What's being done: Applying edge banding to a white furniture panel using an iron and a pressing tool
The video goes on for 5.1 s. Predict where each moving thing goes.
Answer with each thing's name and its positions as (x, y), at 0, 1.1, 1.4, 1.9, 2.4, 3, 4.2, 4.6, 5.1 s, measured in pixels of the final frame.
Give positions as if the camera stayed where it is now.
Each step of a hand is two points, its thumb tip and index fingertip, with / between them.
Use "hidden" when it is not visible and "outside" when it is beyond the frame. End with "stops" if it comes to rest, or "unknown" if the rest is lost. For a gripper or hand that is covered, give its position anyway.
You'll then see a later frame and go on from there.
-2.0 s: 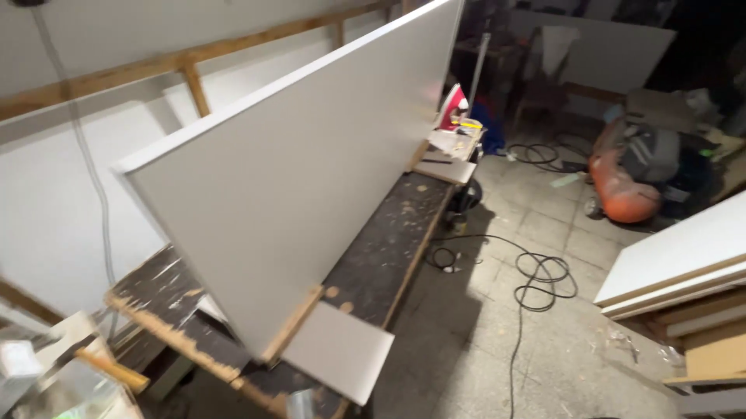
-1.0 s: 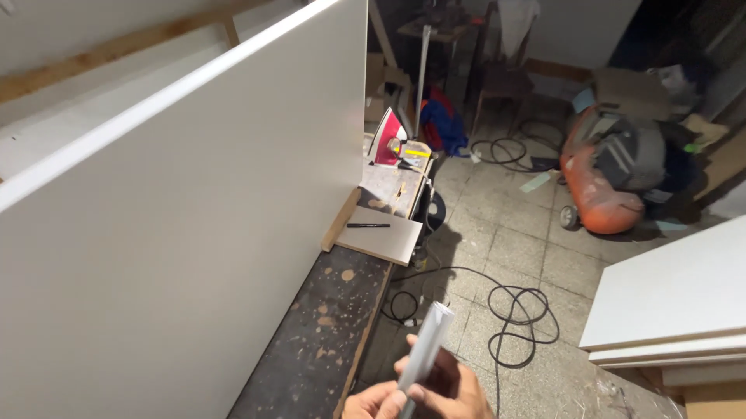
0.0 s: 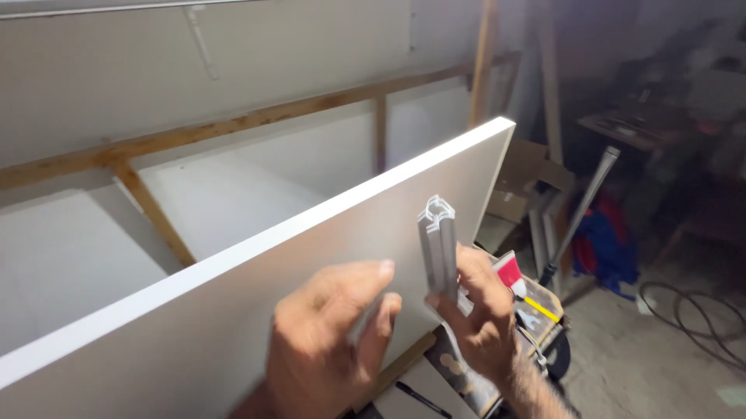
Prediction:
short gray aluminum profile tool: (441, 256) (425, 192) (406, 181) (358, 216) (379, 141) (381, 151) (379, 147) (347, 225) (308, 182)
left hand: (390, 301)/(384, 267) (413, 153)/(399, 147) (388, 136)/(372, 117) (344, 176)/(330, 177) (299, 231)/(266, 218) (284, 273)/(198, 259) (282, 259)/(219, 259) (289, 260)/(225, 238) (289, 129)/(270, 121)
right hand: (431, 295)/(438, 255) (428, 227)/(442, 192) (413, 211)/(428, 175) (380, 249)/(386, 216) (386, 184)/(401, 137) (388, 186)/(409, 140) (384, 191)/(407, 153) (364, 250)/(373, 216) (327, 220)/(336, 178)

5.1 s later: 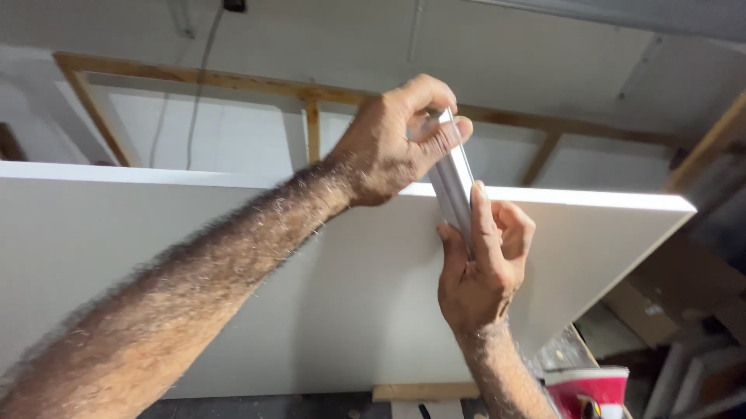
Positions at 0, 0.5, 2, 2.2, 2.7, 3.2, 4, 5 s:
short gray aluminum profile tool: (453, 180) (446, 182) (333, 229) (413, 168) (307, 181) (376, 140) (286, 136) (75, 167)
left hand: (466, 127)/(450, 114) (413, 148)/(389, 149) (305, 225)/(258, 169) (260, 224)/(223, 167) (104, 216)/(39, 178) (108, 220)/(45, 172) (115, 220)/(46, 162) outside
right hand: (450, 223)/(480, 190) (438, 226)/(471, 190) (366, 254)/(362, 227) (406, 214)/(429, 185) (317, 226)/(323, 193) (362, 186)/(385, 153) (281, 177)/(301, 152) (119, 223)/(68, 182)

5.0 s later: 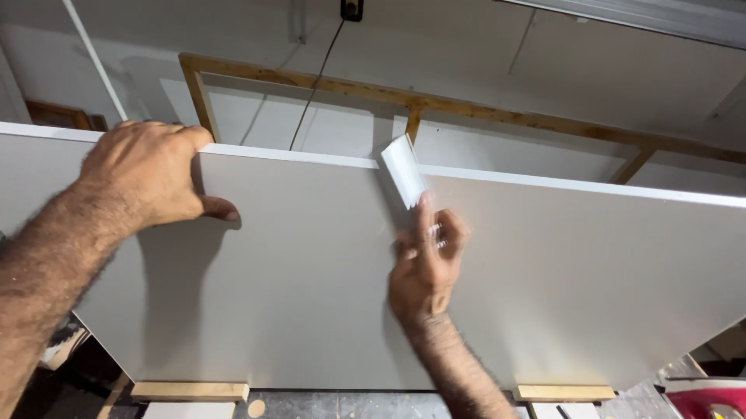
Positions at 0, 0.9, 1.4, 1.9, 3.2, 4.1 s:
short gray aluminum profile tool: (409, 186) (308, 188) (434, 144) (222, 184) (212, 165) (146, 142)
left hand: (247, 228)/(198, 152) (179, 219)/(131, 150) (119, 214)/(72, 124) (122, 209)/(71, 150) (60, 194)/(55, 173) (60, 229)/(69, 201)
right hand: (424, 235)/(429, 201) (339, 235)/(324, 203) (415, 181)/(451, 155) (229, 229)/(234, 191) (216, 215)/(216, 180) (140, 190)/(152, 148)

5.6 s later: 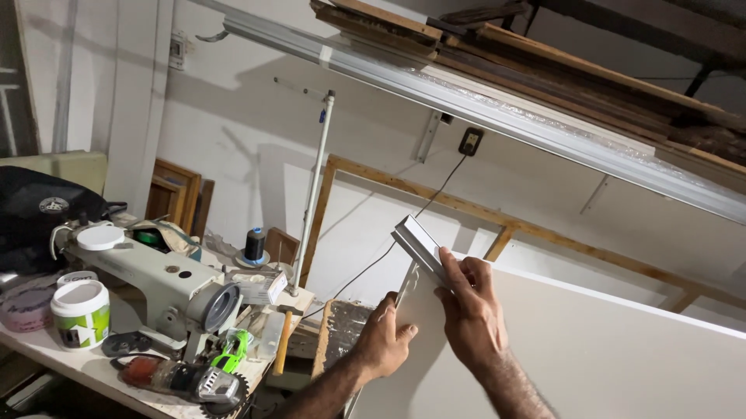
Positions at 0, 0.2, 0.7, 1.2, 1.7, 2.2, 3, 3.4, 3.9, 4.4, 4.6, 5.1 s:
short gray aluminum profile tool: (429, 254) (428, 251) (455, 262) (399, 252) (421, 264) (419, 279) (389, 309) (405, 333) (374, 348) (356, 372) (362, 376) (349, 397)
left hand: (414, 325)/(406, 303) (417, 331)/(409, 306) (405, 347)/(397, 299) (382, 299)/(365, 263) (391, 276)/(391, 252) (393, 297)/(388, 267) (372, 330)/(368, 303) (383, 349)/(378, 323) (349, 359)/(346, 333) (329, 386)/(329, 359) (338, 392)/(335, 363) (328, 409)/(324, 382)
right hand: (443, 290)/(445, 251) (457, 277)/(443, 243) (496, 266)/(455, 251) (433, 262)/(408, 240) (451, 278)/(433, 257) (450, 289)/(434, 275) (426, 314)/(405, 307) (451, 336)/(419, 326) (410, 355)/(385, 336) (382, 379)/(366, 365) (392, 383)/(370, 368) (376, 403)/(361, 387)

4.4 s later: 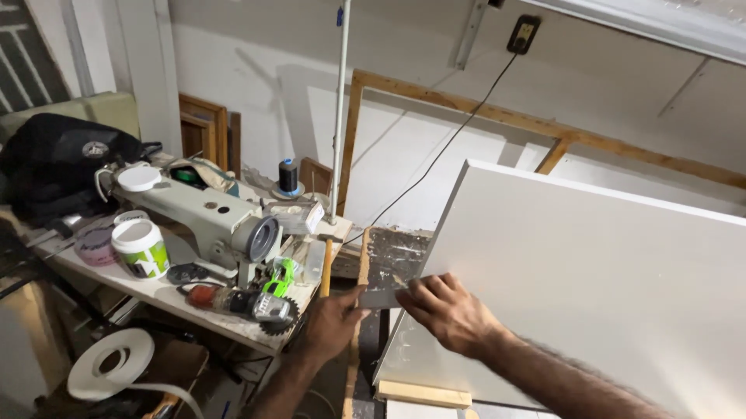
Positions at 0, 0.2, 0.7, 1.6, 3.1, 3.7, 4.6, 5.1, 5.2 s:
short gray aluminum profile tool: (390, 298) (397, 301) (385, 320) (382, 326) (416, 356) (409, 351) (407, 366) (384, 366) (393, 370)
left hand: (365, 309)/(364, 284) (375, 314)/(370, 288) (366, 329)/(361, 305) (364, 337)/(360, 321) (397, 363)/(390, 354) (391, 358)/(384, 347) (385, 367)/(377, 352) (362, 362)/(357, 367) (372, 373)/(367, 365)
right hand: (418, 306)/(400, 292) (428, 308)/(405, 294) (412, 327)/(396, 312) (400, 339)/(389, 329) (445, 362)/(424, 351) (443, 358)/(417, 347) (449, 378)/(424, 362) (414, 371)/(401, 362) (426, 378)/(411, 368)

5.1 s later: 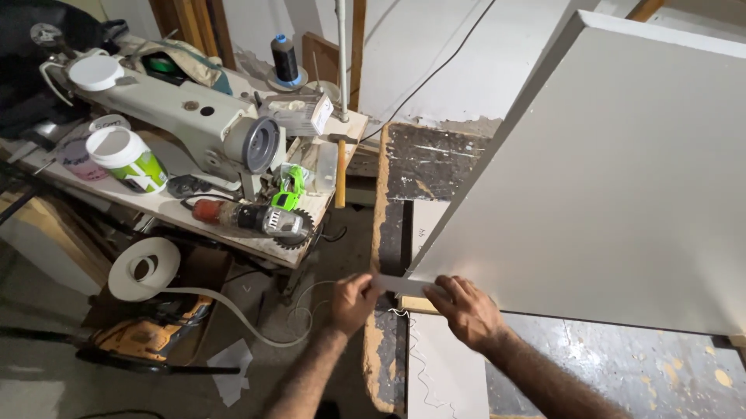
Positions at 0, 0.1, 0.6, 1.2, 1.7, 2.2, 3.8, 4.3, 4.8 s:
short gray aluminum profile tool: (408, 286) (418, 288) (394, 290) (398, 290) (392, 292) (401, 293) hidden hidden outside
left hand: (384, 283)/(378, 285) (395, 290)/(389, 280) (374, 296)/(371, 292) (378, 295)/(376, 290) (378, 293)/(373, 296) (383, 298)/(382, 300) (390, 296)/(385, 305) unknown
right hand: (441, 293)/(426, 284) (454, 298)/(437, 288) (422, 303)/(409, 297) (428, 297)/(417, 295) (411, 303)/(407, 299) (417, 299)/(409, 296) unknown

